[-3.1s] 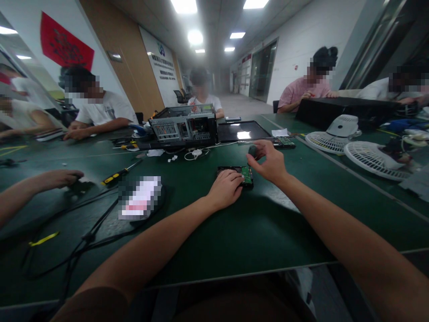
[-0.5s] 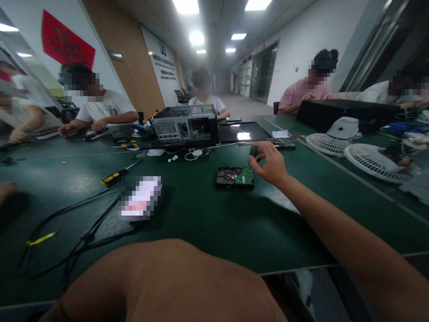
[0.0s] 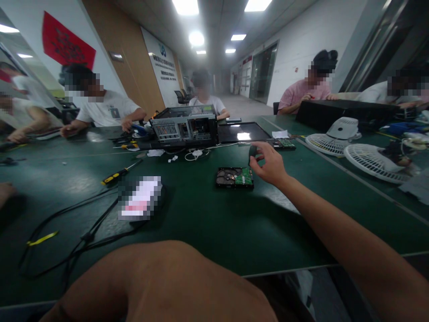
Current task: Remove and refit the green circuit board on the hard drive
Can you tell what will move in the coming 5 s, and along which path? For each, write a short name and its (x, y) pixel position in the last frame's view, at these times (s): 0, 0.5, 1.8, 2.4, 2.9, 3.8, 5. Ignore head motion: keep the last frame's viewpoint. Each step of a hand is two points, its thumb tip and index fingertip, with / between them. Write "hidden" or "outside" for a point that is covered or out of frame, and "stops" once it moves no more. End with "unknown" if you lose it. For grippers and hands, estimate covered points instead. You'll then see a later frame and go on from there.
dark green-handled screwdriver: (252, 157) (252, 157) (251, 157) (252, 157) (253, 157) (253, 157) (277, 146)
right hand: (253, 158)/(251, 145) (254, 157)/(251, 145) (253, 157)/(250, 144) (252, 156)/(251, 145) (252, 157)/(251, 145) (253, 156)/(254, 145) (274, 142)/(274, 131)

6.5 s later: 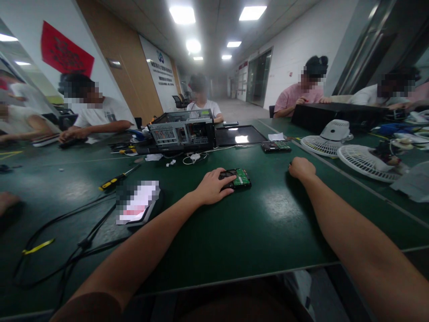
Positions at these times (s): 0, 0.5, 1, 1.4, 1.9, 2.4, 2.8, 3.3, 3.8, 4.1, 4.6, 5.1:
dark green-handled screwdriver: (278, 164) (257, 166) (250, 170) (251, 169) (251, 171) (250, 172) (252, 170) (256, 164) (253, 163) stops
right hand: (289, 166)/(293, 165) (250, 170)/(250, 170) (244, 178)/(242, 176) (244, 177)/(243, 175) (245, 178)/(245, 178) (247, 179)/(245, 179) (247, 174)/(246, 175) (255, 146)/(255, 155) (251, 149)/(252, 157) (250, 150)/(252, 158) (251, 149)/(252, 157) (255, 145)/(247, 156)

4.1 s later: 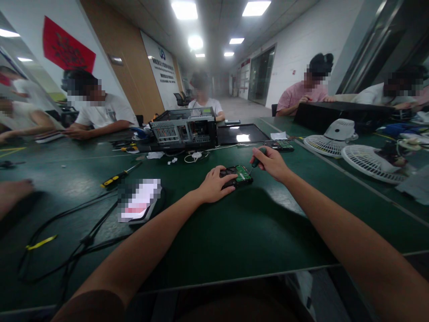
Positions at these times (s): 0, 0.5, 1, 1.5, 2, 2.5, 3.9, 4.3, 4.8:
right hand: (254, 149)/(256, 157) (255, 148)/(255, 156) (258, 144)/(250, 155) (258, 147)/(250, 152) (259, 148)/(251, 151) (257, 149)/(252, 153) (261, 143)/(251, 152) (259, 147)/(252, 153) (254, 149)/(248, 153)

